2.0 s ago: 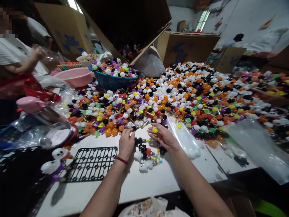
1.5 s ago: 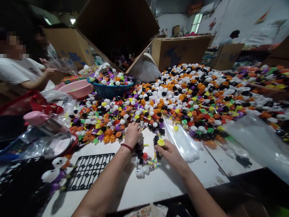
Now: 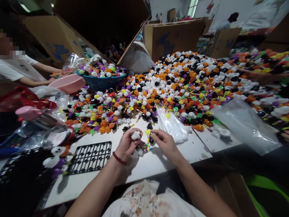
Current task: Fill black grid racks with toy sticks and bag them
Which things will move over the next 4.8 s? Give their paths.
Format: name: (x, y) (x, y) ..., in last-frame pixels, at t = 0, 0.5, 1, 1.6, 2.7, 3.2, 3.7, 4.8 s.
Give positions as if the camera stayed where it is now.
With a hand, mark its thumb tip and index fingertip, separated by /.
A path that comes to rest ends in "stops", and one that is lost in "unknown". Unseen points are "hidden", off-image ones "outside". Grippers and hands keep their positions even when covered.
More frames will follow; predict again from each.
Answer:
yellow-topped toy stick: (148, 133) (147, 141) (146, 141) hidden hidden hidden hidden hidden
white ghost toy: (136, 136) (140, 142) (140, 139) hidden hidden hidden hidden hidden
white-topped toy stick: hidden hidden hidden hidden (172, 146) (171, 145) (171, 143) (155, 148)
black toy head: hidden hidden hidden hidden (167, 139) (166, 138) (164, 137) (147, 142)
white ghost toy: hidden hidden hidden hidden hidden hidden (136, 96) (139, 142)
left hand: (136, 131)/(139, 132) (141, 129)/(144, 137) (136, 128)/(139, 138) (126, 128)/(125, 125) (156, 97)/(157, 96) (150, 92)/(149, 89) (141, 94)/(140, 94) (138, 135)/(140, 137)
right hand: (152, 135)/(149, 132) (150, 141)/(146, 140) (149, 140)/(145, 142) (137, 119)/(136, 116) (164, 143)/(165, 146) unknown

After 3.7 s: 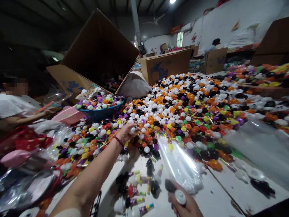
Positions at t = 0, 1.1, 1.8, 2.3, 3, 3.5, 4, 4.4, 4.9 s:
white-topped toy stick: (180, 197) outside outside outside (176, 185) (158, 201) (159, 213) (153, 213) hidden
black toy head: (170, 186) (143, 204) (150, 201) (151, 200) (155, 195) hidden hidden hidden hidden
white ghost toy: (132, 127) (132, 204) (135, 204) (140, 207) (133, 204) (142, 211) (145, 211) (147, 213) (130, 189)
left hand: (137, 125)/(137, 124) (129, 195)/(135, 192) (137, 199)/(140, 196) (142, 204)/(144, 202) (137, 197)/(138, 183) (144, 208)/(147, 196) (149, 210)/(151, 198) (153, 205)/(156, 207) (128, 184)/(131, 180)
right hand: (169, 192)/(167, 181) outside/(145, 205) (163, 215)/(152, 195) outside/(148, 207) (173, 187)/(170, 170) (159, 211)/(155, 187) (159, 215)/(159, 211) (155, 210)/(155, 212) (149, 157)/(152, 158)

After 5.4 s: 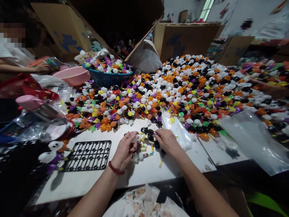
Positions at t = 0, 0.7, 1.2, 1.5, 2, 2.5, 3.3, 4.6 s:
white ghost toy: (135, 139) (133, 137) (134, 135) (141, 138) (151, 138) hidden hidden hidden
black toy stick: hidden hidden hidden hidden hidden hidden (136, 130) (139, 137)
left hand: (137, 133)/(137, 133) (131, 131)/(135, 135) (131, 128)/(136, 134) (137, 131)/(140, 138) (145, 128)/(146, 135) (163, 128)/(164, 126) (135, 126)/(136, 127) (136, 127)/(138, 134)
right hand: (155, 134)/(155, 136) (152, 122)/(150, 121) (146, 136)/(145, 136) (147, 141)/(148, 138) (157, 139)/(156, 141) (172, 128)/(169, 127) (148, 126)/(148, 121) (144, 136)/(144, 139)

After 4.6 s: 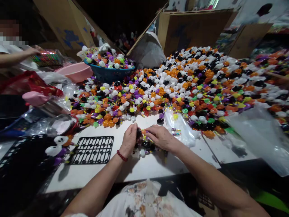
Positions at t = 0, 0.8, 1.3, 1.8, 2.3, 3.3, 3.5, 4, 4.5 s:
purple-topped toy stick: hidden (162, 116) (160, 112) (156, 123) (155, 126) hidden hidden hidden hidden
red-topped toy stick: hidden hidden hidden hidden hidden (141, 126) (145, 126) (154, 133) (159, 139)
left hand: (137, 124)/(139, 131) (156, 120)/(155, 120) (157, 118)/(156, 114) (152, 125)/(154, 120) (155, 126)/(155, 128) (140, 122)/(139, 125) (133, 116)/(133, 116) (147, 109)/(147, 108) (146, 96)/(147, 92)
right hand: (145, 133)/(145, 135) (166, 121)/(162, 119) (162, 114)/(160, 113) (158, 123)/(156, 124) (156, 128)/(154, 132) (144, 128)/(140, 127) (148, 127)/(146, 129) (158, 136)/(155, 138) (163, 143)/(156, 139)

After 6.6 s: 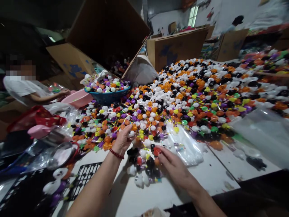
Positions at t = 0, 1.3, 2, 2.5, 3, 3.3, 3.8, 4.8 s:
red-topped toy stick: (157, 151) (157, 170) hidden hidden hidden hidden hidden hidden
orange pumpkin toy: (134, 128) (152, 174) (143, 163) (141, 164) (141, 164) hidden hidden hidden
white ghost toy: (131, 134) hidden (138, 160) (129, 157) (132, 155) (134, 158) (138, 161) hidden
orange-topped toy stick: hidden hidden hidden hidden hidden (148, 144) (143, 161) hidden
left hand: (134, 125)/(133, 127) (150, 177)/(153, 172) (143, 162)/(142, 156) (128, 154)/(129, 150) (130, 154)/(133, 151) (131, 154)/(135, 156) (136, 156)/(138, 163) (143, 145)/(145, 146)
right hand: (159, 155)/(156, 146) (161, 177)/(156, 173) (159, 149)/(156, 146) (167, 138)/(162, 137) (157, 133)/(156, 132) (150, 143)/(152, 141) (145, 161)/(148, 156) (153, 136)/(150, 135)

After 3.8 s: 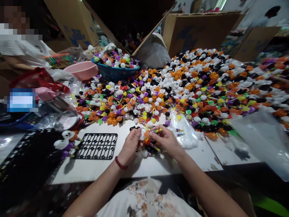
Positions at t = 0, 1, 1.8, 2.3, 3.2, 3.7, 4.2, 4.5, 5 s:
yellow-topped toy stick: hidden hidden (166, 118) (158, 126) (154, 136) hidden hidden hidden hidden
white ghost toy: hidden hidden hidden (145, 126) (151, 136) hidden hidden hidden hidden
black-topped toy stick: hidden hidden hidden hidden hidden hidden hidden (151, 128) (169, 116)
left hand: (142, 130)/(141, 137) (146, 124)/(147, 125) (152, 110)/(153, 107) (148, 120)/(150, 123) (152, 125)/(153, 133) (144, 109)/(148, 107) (161, 104)/(166, 103) (164, 105)/(166, 104) (154, 113)/(157, 110)
right hand: (150, 134)/(151, 132) (155, 118)/(153, 118) (166, 121)/(165, 114) (160, 128)/(158, 122) (156, 136)/(153, 137) (152, 113)/(151, 113) (146, 115)/(144, 116) (156, 131)/(153, 129) (174, 119)/(170, 114)

